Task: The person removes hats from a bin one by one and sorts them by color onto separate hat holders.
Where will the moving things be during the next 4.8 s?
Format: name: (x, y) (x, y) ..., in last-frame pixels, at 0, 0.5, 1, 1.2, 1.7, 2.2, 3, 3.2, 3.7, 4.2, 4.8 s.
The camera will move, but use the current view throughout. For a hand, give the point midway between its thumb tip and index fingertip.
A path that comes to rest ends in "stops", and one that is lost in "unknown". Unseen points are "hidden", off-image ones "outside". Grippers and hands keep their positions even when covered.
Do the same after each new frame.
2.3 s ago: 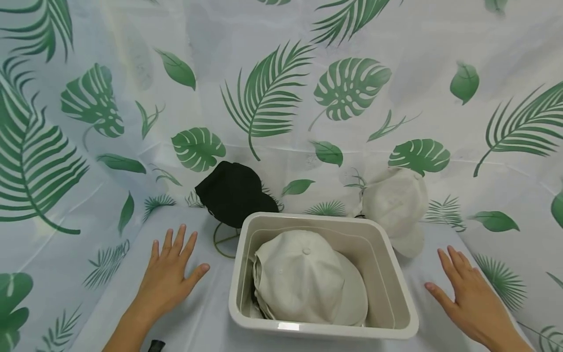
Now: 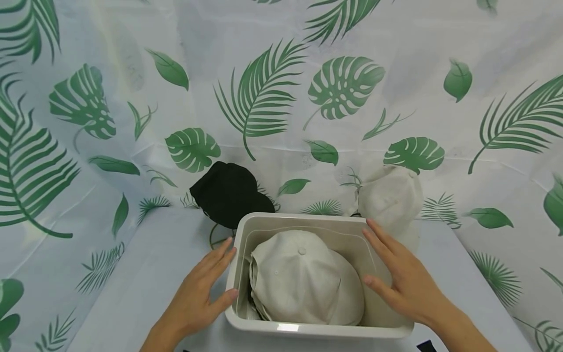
right hand: (371, 255) (356, 253) (341, 251) (337, 251) (326, 257) (326, 260) (327, 263) (328, 262) (331, 263) (333, 259) (340, 253)

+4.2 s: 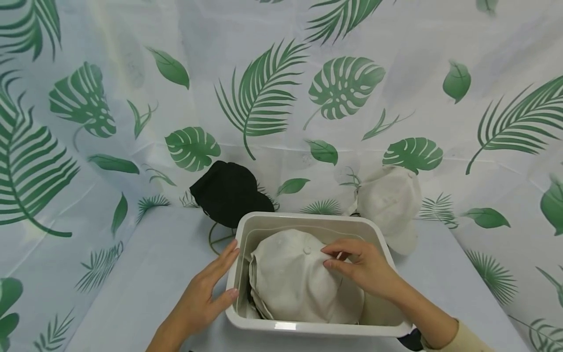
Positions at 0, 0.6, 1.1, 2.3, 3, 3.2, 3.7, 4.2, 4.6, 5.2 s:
white baseball cap: (304, 276) (307, 273) (313, 269) (324, 253) (354, 229) (364, 219) (379, 198) (397, 182) (408, 175) (411, 180)
right hand: (333, 259) (340, 252) (346, 244) (359, 221) (399, 195) (410, 185) (428, 166) (447, 148) (454, 142) (455, 150)

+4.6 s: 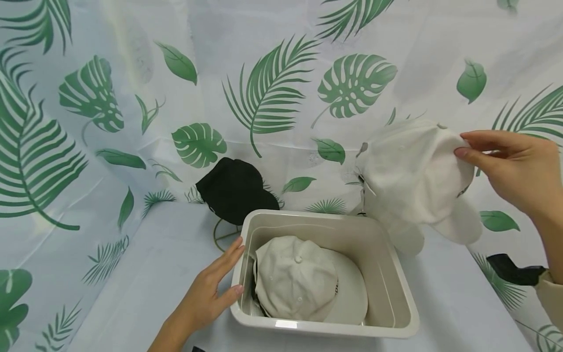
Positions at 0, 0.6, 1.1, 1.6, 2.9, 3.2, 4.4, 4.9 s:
white baseball cap: (419, 177) (422, 182) (420, 189) (417, 194) (404, 201) (401, 202) (398, 206) (398, 206)
right hand: (468, 144) (468, 152) (461, 165) (456, 171) (443, 183) (441, 187) (441, 196) (444, 195)

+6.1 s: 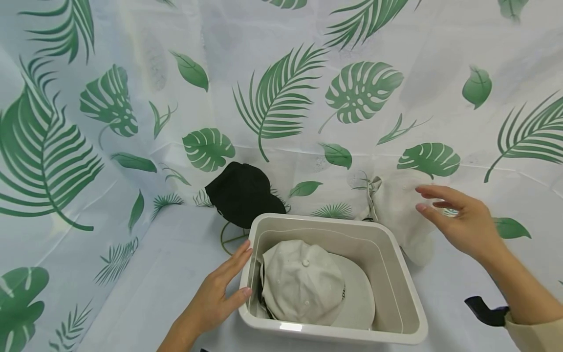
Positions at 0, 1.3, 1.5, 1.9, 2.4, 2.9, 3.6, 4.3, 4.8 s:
right hand: (426, 199) (366, 239) (358, 245) (345, 258) (333, 268) (327, 274) (327, 271) (334, 265) (342, 258)

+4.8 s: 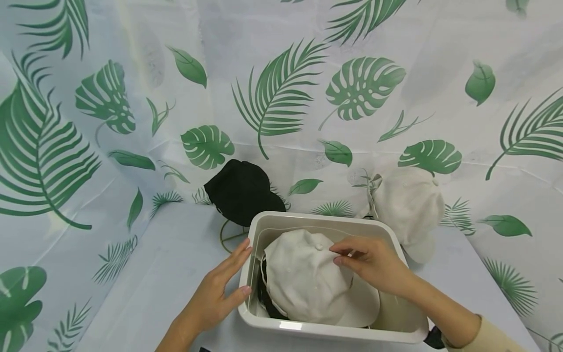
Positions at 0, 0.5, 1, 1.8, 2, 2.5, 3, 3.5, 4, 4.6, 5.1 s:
white baseball cap with dark logo: (317, 278) (320, 276) (323, 273) (333, 265) (338, 258) (351, 246) (372, 230) (390, 209) (414, 191) (429, 185) (428, 190)
right hand: (342, 256) (347, 252) (352, 250) (373, 239) (379, 233) (396, 219) (418, 202) (445, 183) (473, 158) (484, 152) (477, 160)

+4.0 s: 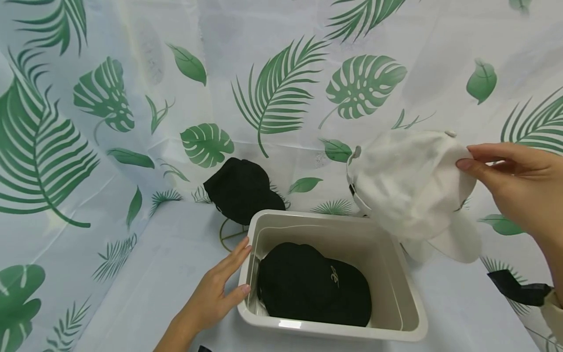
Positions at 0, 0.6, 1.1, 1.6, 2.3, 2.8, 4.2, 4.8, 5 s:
white baseball cap with dark logo: (414, 190) (430, 184) (429, 189) (423, 194) (416, 199) (412, 202) (410, 205) stops
right hand: (474, 157) (485, 151) (478, 159) (466, 169) (456, 179) (454, 186) (455, 195) (455, 199) (457, 200)

